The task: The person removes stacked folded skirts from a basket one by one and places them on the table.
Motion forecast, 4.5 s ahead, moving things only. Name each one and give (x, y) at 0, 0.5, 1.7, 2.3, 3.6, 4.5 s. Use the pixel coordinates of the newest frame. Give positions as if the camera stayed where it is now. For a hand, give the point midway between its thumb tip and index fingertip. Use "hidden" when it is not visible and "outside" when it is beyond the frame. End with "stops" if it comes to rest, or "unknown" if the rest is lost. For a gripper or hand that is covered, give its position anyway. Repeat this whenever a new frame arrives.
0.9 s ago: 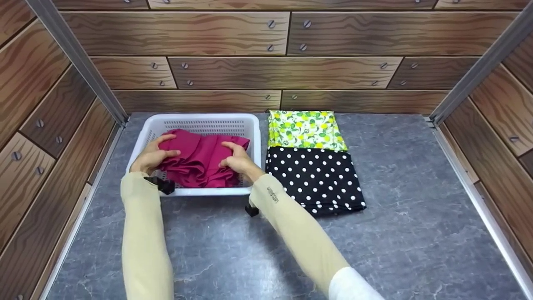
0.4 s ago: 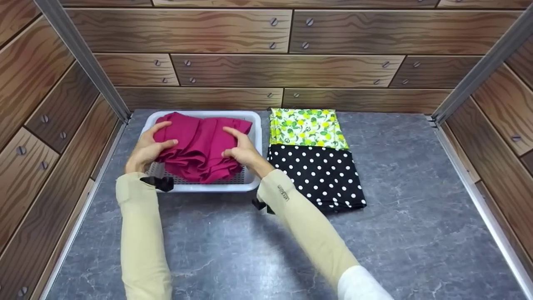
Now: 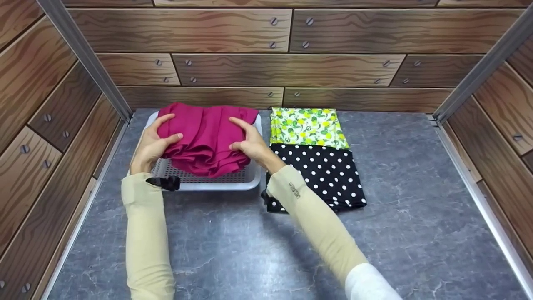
folded magenta pleated skirt: (207, 137) (221, 131) (275, 136) (300, 139) (337, 154) (376, 167)
left hand: (189, 131) (201, 127) (254, 136) (277, 138) (316, 151) (354, 165)
right hand: (240, 137) (258, 132) (312, 142) (335, 145) (372, 158) (411, 165)

